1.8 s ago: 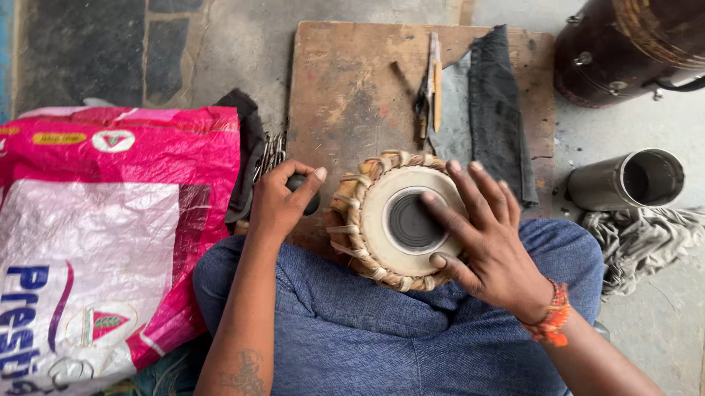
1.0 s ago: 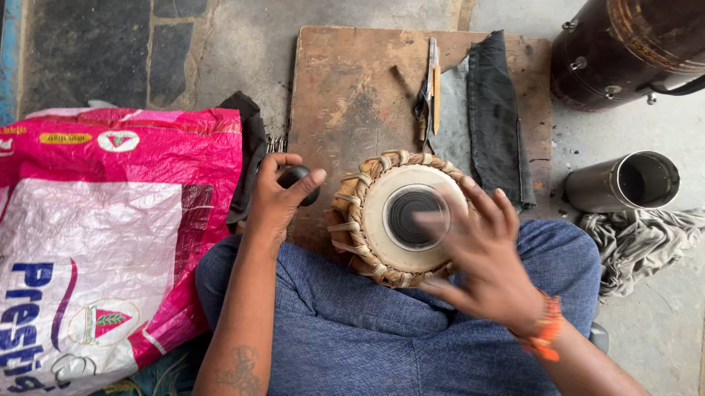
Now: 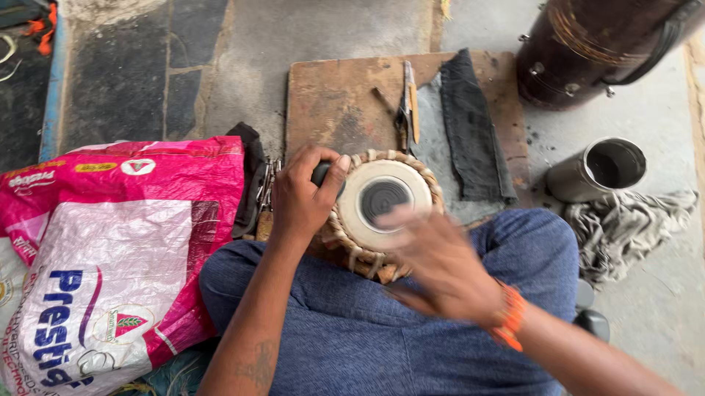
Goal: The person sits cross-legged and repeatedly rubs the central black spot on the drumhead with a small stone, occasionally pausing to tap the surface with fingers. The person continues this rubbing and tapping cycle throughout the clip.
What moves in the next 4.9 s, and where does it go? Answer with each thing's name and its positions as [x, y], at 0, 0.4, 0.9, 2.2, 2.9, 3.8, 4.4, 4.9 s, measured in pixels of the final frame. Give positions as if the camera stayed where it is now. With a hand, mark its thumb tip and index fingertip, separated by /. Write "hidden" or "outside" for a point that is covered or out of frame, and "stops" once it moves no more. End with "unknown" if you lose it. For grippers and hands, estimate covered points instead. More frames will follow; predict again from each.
left hand: [344, 163]/[334, 165] [346, 170]/[345, 160] [419, 219]/[426, 212] [390, 172]/[394, 165] [405, 200]/[410, 196] [398, 190]/[401, 187] [396, 172]/[399, 169] [409, 201]/[412, 199]
right hand: [380, 298]/[367, 232] [381, 302]/[362, 249] [419, 191]/[414, 164] [417, 174]/[410, 157] stops

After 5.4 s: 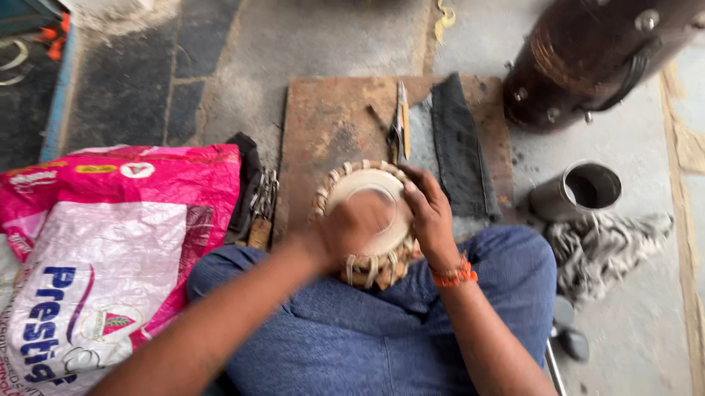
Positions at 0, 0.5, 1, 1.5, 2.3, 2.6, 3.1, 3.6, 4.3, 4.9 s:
left hand: [397, 212]/[400, 212] [377, 185]/[380, 185] [388, 232]/[385, 239] [386, 196]/[378, 199] [393, 218]/[391, 214] [404, 210]/[398, 208] [365, 177]/[366, 176] [389, 192]/[382, 198] [380, 184]/[375, 187] [390, 190]/[385, 194]
right hand: [407, 185]/[398, 169] [402, 185]/[396, 168] [399, 189]/[393, 169] [404, 188]/[396, 170] [403, 194]/[408, 165] [504, 387]/[494, 341] outside/[453, 393] [407, 198]/[404, 173] stops

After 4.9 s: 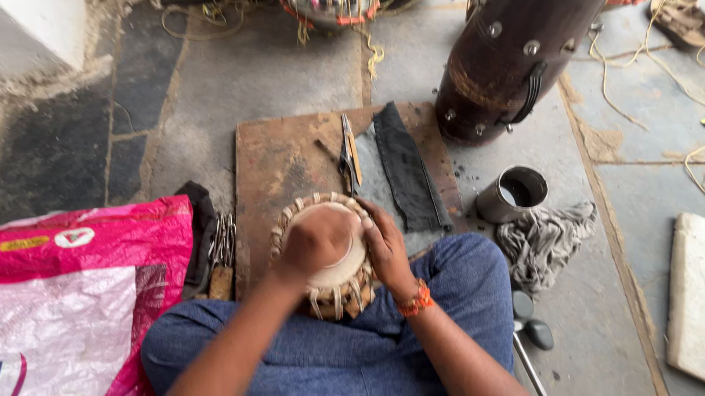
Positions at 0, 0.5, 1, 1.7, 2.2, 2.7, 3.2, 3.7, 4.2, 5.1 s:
left hand: [347, 218]/[344, 222] [360, 222]/[352, 228] [324, 188]/[331, 164] [330, 198]/[347, 198] [326, 195]/[341, 196] [323, 197]/[341, 199] [323, 200]/[339, 198] stops
right hand: [367, 224]/[360, 201] [365, 220]/[359, 199] [328, 259]/[329, 230] [321, 261]/[318, 250] [328, 251]/[320, 238] [328, 258]/[321, 250] [320, 255]/[320, 245] [336, 239]/[324, 227] [330, 266]/[320, 251] [322, 238]/[322, 231]

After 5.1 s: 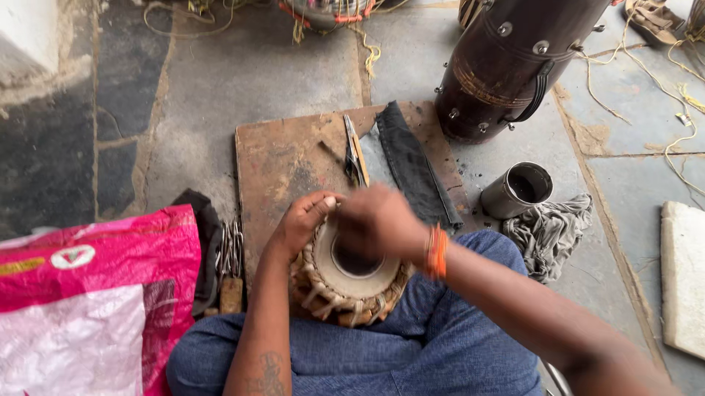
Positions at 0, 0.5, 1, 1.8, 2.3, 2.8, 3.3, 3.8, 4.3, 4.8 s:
small smooth black stone: hidden hidden hidden hidden hidden [347, 207] [337, 299] [345, 209] hidden hidden
right hand: [340, 242]/[338, 235] [335, 261]/[332, 256] [339, 262]/[336, 251] [338, 247]/[330, 233] [341, 268]/[326, 254] [336, 238]/[334, 229] [322, 283]/[325, 269] [334, 241]/[332, 231] [336, 272]/[328, 263] [367, 259]/[354, 239]

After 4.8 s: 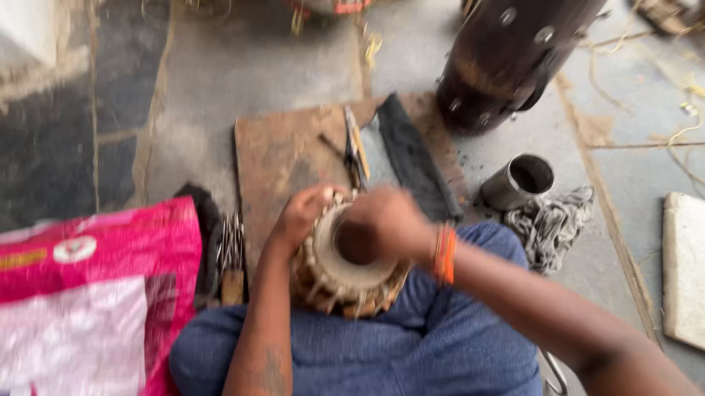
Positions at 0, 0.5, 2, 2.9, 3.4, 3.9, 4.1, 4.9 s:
small smooth black stone: hidden hidden [352, 288] hidden hidden hidden [366, 210] [361, 207]
right hand: [368, 251]/[355, 231] [340, 251]/[337, 241] [344, 273]/[339, 263] [348, 250]/[350, 237] [353, 249]/[345, 233] [363, 264]/[354, 251] [353, 226]/[354, 216] [346, 268]/[340, 259]

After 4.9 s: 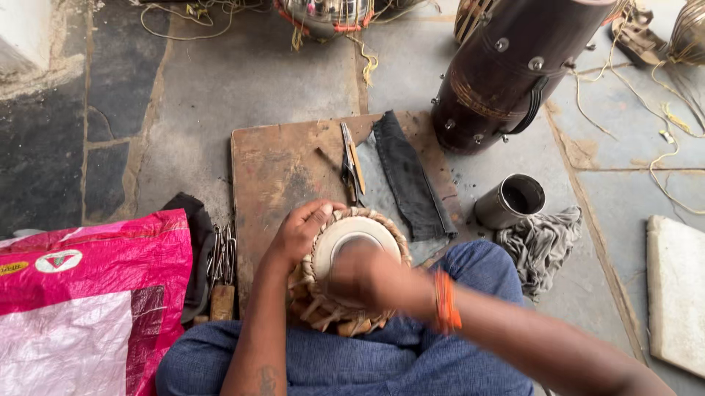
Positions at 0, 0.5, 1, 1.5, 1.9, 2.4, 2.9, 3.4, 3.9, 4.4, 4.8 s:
small laced tabla drum: [351, 270] [345, 272] [342, 265] [346, 271] [350, 268] [360, 268] [371, 270] [374, 277] [372, 270] stops
small smooth black stone: [357, 224] [355, 222] [331, 315] [351, 217] hidden hidden hidden hidden hidden hidden hidden
left hand: [330, 209]/[344, 212] [324, 211]/[337, 210] [318, 210]/[332, 214] [323, 210]/[335, 208] [330, 208]/[344, 210] [330, 202]/[347, 206] [342, 204]/[353, 214] [351, 206]/[359, 218] [346, 204]/[357, 211] [365, 208]/[371, 210] [369, 213]/[377, 211]
right hand: [340, 286]/[334, 276] [340, 244]/[338, 230] [332, 298]/[329, 287] [343, 261]/[330, 245] [357, 277]/[345, 264] [331, 273]/[325, 262] [347, 319]/[332, 309] [352, 261]/[338, 247] [371, 274]/[354, 260] [386, 260]/[380, 255] [368, 254]/[369, 246]

